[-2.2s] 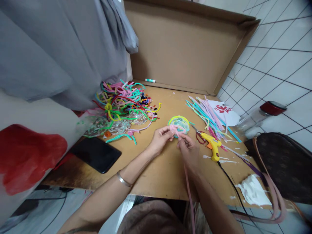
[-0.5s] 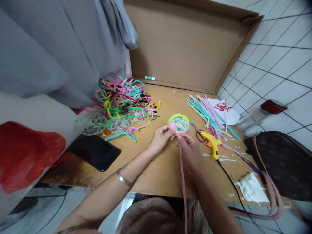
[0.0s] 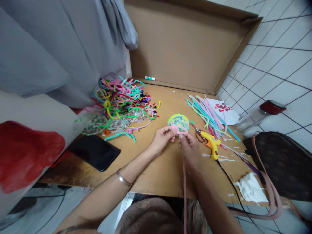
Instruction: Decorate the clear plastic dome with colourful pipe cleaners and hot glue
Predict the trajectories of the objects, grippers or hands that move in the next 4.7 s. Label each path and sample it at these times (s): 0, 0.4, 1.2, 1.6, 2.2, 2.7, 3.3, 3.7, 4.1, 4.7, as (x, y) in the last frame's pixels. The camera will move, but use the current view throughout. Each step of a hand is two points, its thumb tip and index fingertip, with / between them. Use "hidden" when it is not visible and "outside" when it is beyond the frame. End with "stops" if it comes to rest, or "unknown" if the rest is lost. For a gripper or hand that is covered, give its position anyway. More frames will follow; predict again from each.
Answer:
pink pipe cleaner knot with long tail: (175, 130) (175, 130) (175, 131) (174, 129) (174, 130) (175, 129) (178, 134) (179, 135) stops
left hand: (179, 130)/(177, 134) (180, 131)/(177, 136) (180, 131)/(176, 136) (178, 130)/(175, 135) (179, 131)/(176, 135) (180, 131)/(176, 136) (183, 135)/(177, 140) (185, 137)/(179, 141) (186, 138)/(181, 141) (184, 137)/(182, 139)
right hand: (180, 135)/(178, 139) (178, 135)/(177, 137) (178, 135)/(177, 139) (177, 135)/(176, 137) (176, 135)/(176, 137) (176, 135)/(176, 137) (184, 134)/(182, 132) (184, 134)/(182, 135) stops

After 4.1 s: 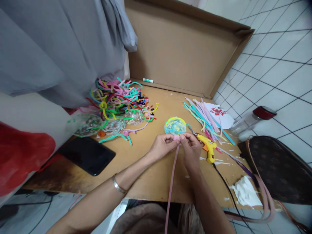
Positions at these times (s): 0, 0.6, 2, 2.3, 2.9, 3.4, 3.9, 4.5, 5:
left hand: (183, 141)/(178, 144) (182, 140)/(179, 142) (178, 138)/(177, 141) (177, 137)/(176, 141) (178, 137)/(177, 141) (179, 138)/(177, 140) (177, 138)/(177, 140) (181, 139)/(177, 141) (180, 140)/(177, 142)
right hand: (182, 136)/(180, 138) (180, 137)/(179, 139) (180, 138)/(175, 138) (179, 138)/(172, 135) (180, 137)/(174, 135) (179, 137)/(174, 136) (179, 138)/(174, 138) (179, 137)/(177, 135) (178, 138)/(176, 137)

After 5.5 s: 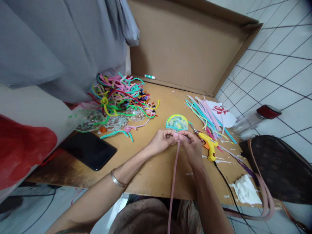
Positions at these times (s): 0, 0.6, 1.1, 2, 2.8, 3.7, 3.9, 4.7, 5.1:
left hand: (182, 138)/(177, 141) (182, 138)/(177, 141) (182, 137)/(178, 135) (182, 134)/(180, 139) (182, 134)/(180, 140) (183, 136)/(177, 137) (181, 134)/(176, 135) (178, 131)/(176, 132) (177, 130)/(175, 131)
right hand: (179, 136)/(178, 136) (179, 135)/(178, 137) (179, 135)/(180, 134) (181, 134)/(179, 135) (180, 135)/(178, 135) (179, 135)/(179, 139) (181, 134)/(177, 139) (175, 137)/(172, 137) (174, 138)/(173, 140)

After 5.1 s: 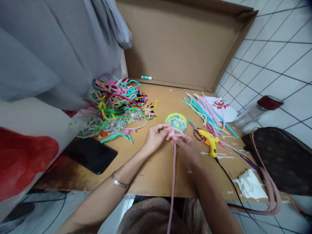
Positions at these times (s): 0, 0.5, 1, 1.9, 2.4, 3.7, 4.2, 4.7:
pink pipe cleaner knot with long tail: (172, 133) (173, 130) (166, 124) (175, 133) (176, 136) stops
left hand: (174, 128)/(173, 130) (178, 133)/(177, 136) (171, 126)/(166, 132) (179, 137)/(171, 142) (181, 138)/(174, 144) (178, 137)/(178, 142) (178, 137)/(177, 142) (181, 138)/(179, 143)
right hand: (172, 137)/(171, 139) (175, 135)/(175, 140) (175, 137)/(171, 132) (179, 129)/(179, 132) (178, 130)/(181, 131) stops

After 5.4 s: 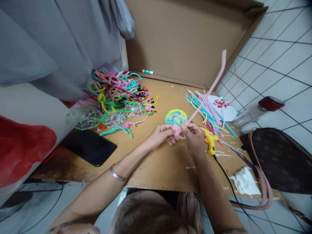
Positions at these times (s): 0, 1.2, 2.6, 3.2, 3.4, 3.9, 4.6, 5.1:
left hand: (177, 133)/(178, 134) (179, 133)/(176, 133) (176, 126)/(175, 132) (176, 129)/(175, 131) (176, 129)/(174, 130) (177, 130)/(175, 130) (179, 130)/(176, 131) (180, 133)/(177, 135)
right hand: (182, 127)/(183, 129) (182, 128)/(184, 132) (177, 129)/(175, 127) (178, 129)/(179, 130) stops

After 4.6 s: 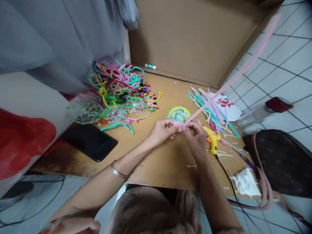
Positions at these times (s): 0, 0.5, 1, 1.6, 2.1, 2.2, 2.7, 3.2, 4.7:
pink pipe cleaner knot with long tail: (179, 126) (180, 128) (179, 127) (182, 131) (179, 125) (177, 122) (173, 117) (172, 119) (173, 122)
left hand: (182, 128)/(179, 128) (183, 131)/(180, 133) (184, 131)/(178, 133) (185, 136)/(179, 137) (183, 130)/(180, 130) (181, 126)/(179, 127) (178, 120)/(175, 121) (170, 111)/(170, 119) (172, 116)/(171, 126)
right hand: (183, 127)/(184, 129) (181, 128)/(182, 129) (184, 126)/(184, 125) (188, 128)/(181, 124) (187, 132)/(179, 122) (184, 131)/(176, 120) (176, 122)/(169, 121) (177, 120)/(175, 129) (176, 123)/(172, 130)

